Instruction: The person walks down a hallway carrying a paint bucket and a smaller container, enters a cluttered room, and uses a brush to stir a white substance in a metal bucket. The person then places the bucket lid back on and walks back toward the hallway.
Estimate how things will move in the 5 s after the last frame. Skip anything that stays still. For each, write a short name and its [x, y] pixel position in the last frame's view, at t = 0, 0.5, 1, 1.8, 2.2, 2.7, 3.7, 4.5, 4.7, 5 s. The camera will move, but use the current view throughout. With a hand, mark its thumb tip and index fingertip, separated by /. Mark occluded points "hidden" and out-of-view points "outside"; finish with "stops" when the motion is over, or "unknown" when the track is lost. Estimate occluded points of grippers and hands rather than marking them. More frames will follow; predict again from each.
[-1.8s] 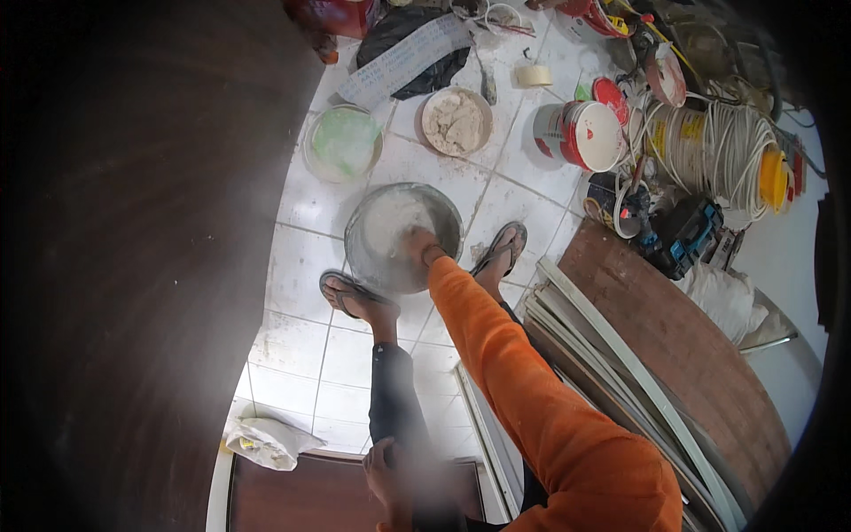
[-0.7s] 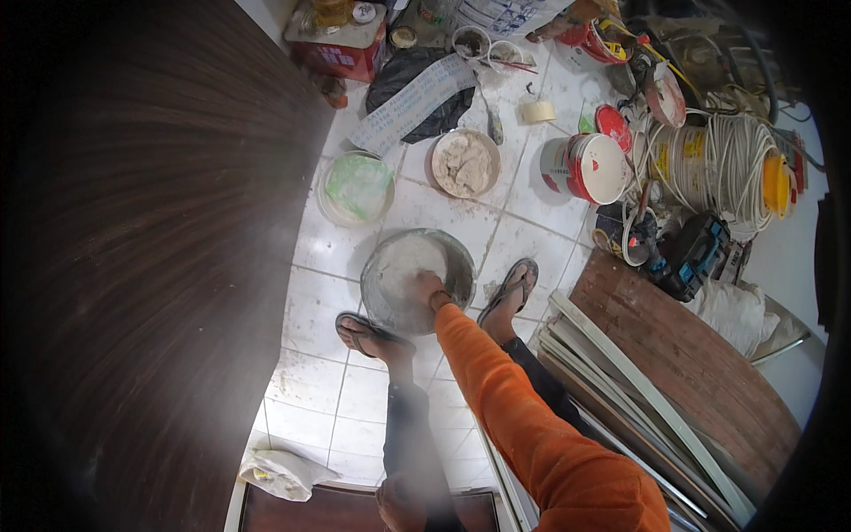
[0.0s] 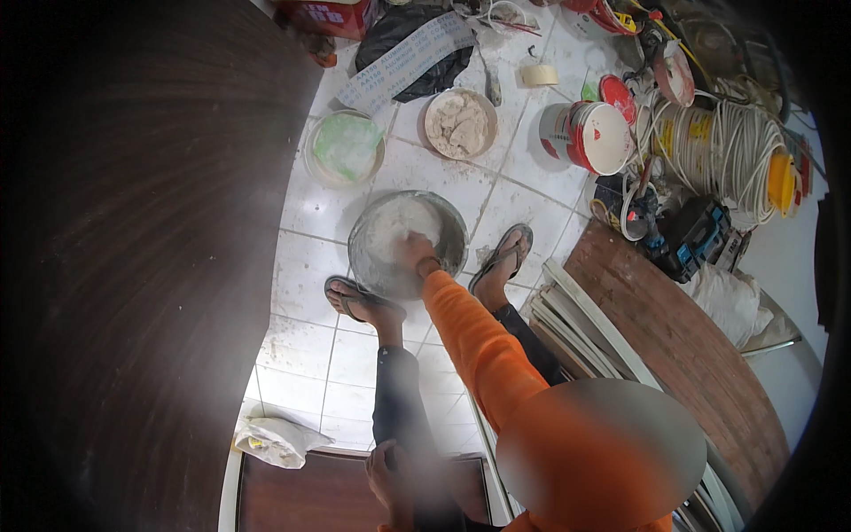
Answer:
paintbrush with orange-tipped handle: hidden [409, 242] [425, 243] [433, 260] [450, 276] [454, 292] [481, 247] [497, 204] [487, 198] [492, 260]
grey bucket with wire handle: [407, 243] [407, 243] [407, 243] [407, 243] [407, 243] [407, 243] [438, 260] [422, 254] [427, 249] [434, 250]
left hand: [398, 450]/[394, 446] [405, 449]/[402, 444] [402, 453]/[397, 447] [411, 450]/[406, 444] [404, 437]/[399, 432] [385, 290]/[382, 286] [420, 279]/[423, 267] [414, 260]/[416, 252] [421, 257]/[422, 249] [427, 259]/[428, 252]
right hand: [397, 239]/[406, 237] [409, 246]/[419, 247] [421, 257]/[431, 253] [439, 276]/[444, 263] [453, 294]/[458, 280] [460, 311]/[459, 285] [501, 268]/[489, 247] [504, 200]/[513, 192] [493, 193]/[495, 187] [496, 251]/[497, 248]

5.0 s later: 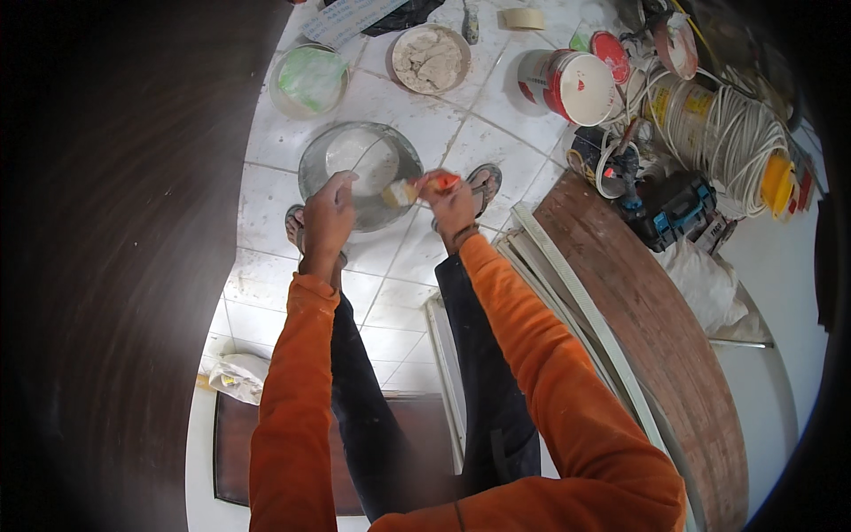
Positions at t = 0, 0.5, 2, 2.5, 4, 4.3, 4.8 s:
paintbrush with orange-tipped handle: [420, 188] [427, 150] [445, 150] [439, 168] [398, 214] [399, 148] [483, 155]
grey bucket with wire handle: [360, 176] [361, 174] [358, 175] [362, 178] [373, 172] [382, 162] [407, 161]
left hand: [346, 183]/[351, 176] [350, 178]/[356, 174] [349, 181]/[353, 176] [350, 181]/[356, 177] [361, 173]/[366, 165] [370, 166]/[372, 161] [401, 168]/[398, 164]
right hand: [424, 179]/[427, 177] [432, 150]/[435, 149] [460, 156]/[465, 155] [458, 167]/[462, 166] [435, 194]/[438, 194] [464, 140]/[466, 136] [616, 150]/[609, 147]

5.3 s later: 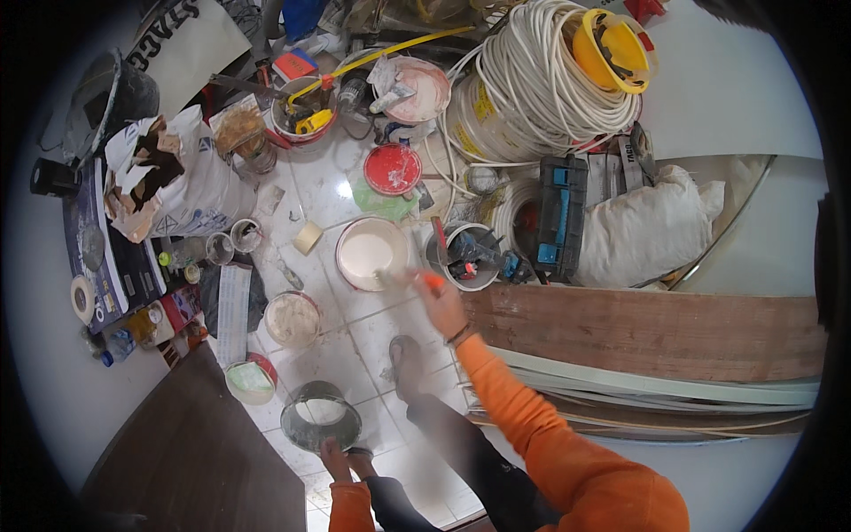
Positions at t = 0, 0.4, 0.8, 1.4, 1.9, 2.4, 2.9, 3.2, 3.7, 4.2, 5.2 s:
paintbrush with orange-tipped handle: [408, 279] [434, 103] [407, 96] stops
grey bucket with wire handle: [320, 416] [333, 412] [364, 404] [359, 379] [352, 363] [352, 363] [352, 363] [352, 363] [352, 363] [352, 363] [343, 376]
red bucket lid: [392, 169] [392, 169] [392, 169] [392, 169] [379, 168] [366, 246] [371, 249] [370, 253] [371, 250] [369, 248] [332, 206]
red and white paint bucket: [372, 254] [372, 254] [372, 254] [372, 254] [372, 254] [372, 254] [372, 254] [372, 254] [372, 254] [370, 255] [332, 217]
left hand: [329, 438]/[334, 437] [333, 434]/[339, 434] [368, 439]/[375, 441] [369, 390]/[372, 388] [329, 385]/[315, 385] [325, 333]/[312, 325] [340, 249]/[328, 240] [342, 249]/[332, 239] [333, 237]/[334, 235] [348, 195]/[345, 203] [344, 401]/[354, 394]
right hand: [413, 281]/[408, 275] [444, 98]/[446, 85] [453, 284]/[448, 273] [403, 184]/[411, 175] [397, 176]/[397, 172] [362, 281]/[356, 271] [368, 288]/[362, 280] [374, 250]/[375, 237] [385, 204]/[386, 213] [391, 227]/[397, 224] [361, 350]/[363, 349]

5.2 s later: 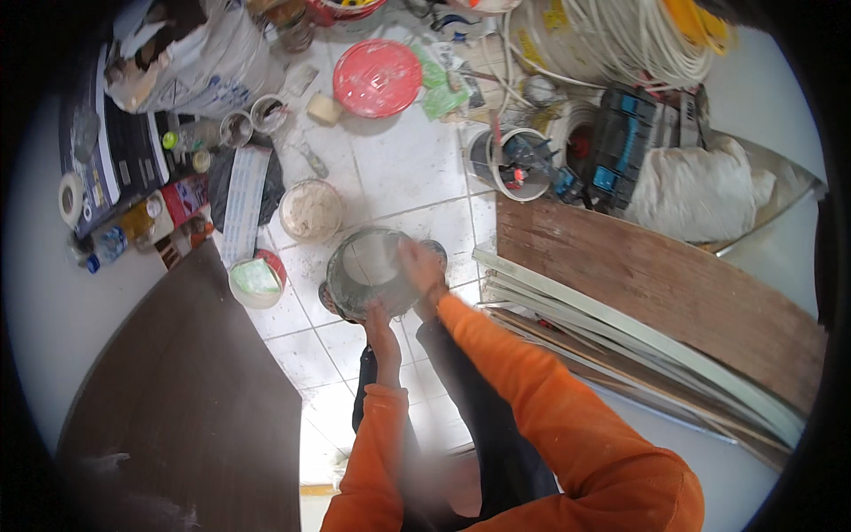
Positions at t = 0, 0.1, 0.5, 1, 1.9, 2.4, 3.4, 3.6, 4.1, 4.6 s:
grey bucket with wire handle: [374, 274] [391, 269] [394, 266] [453, 197] [472, 208] [472, 208] hidden hidden hidden hidden
left hand: [380, 301]/[391, 293] [399, 302]/[403, 295] [367, 397]/[369, 389] [395, 503]/[399, 496] outside outside outside outside outside outside
right hand: [410, 238]/[411, 240] [419, 286]/[412, 284] [411, 307]/[418, 309] [476, 252]/[479, 247] outside/[548, 511] outside outside outside outside outside

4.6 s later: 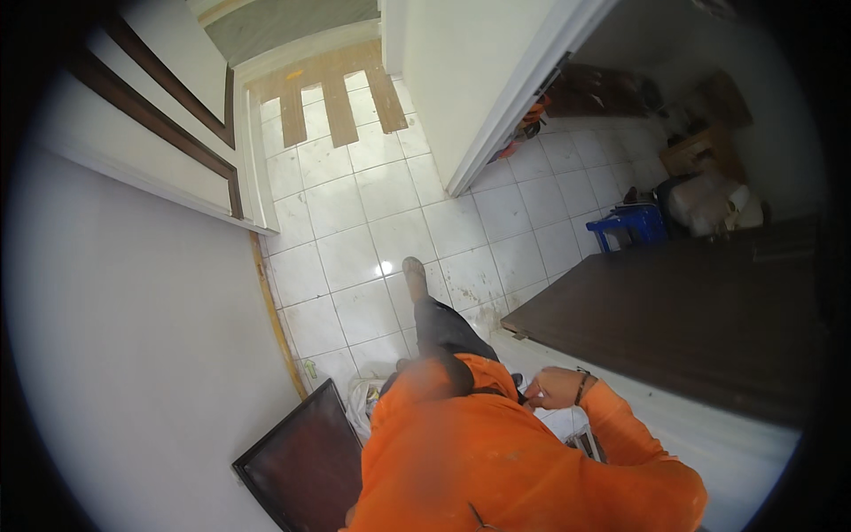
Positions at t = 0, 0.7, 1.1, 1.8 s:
left hand: [357, 421]/[365, 420] [254, 90]/[265, 100] [262, 8]/[257, 16] outside
right hand: [531, 405]/[532, 406] [349, 41]/[360, 57] outside outside

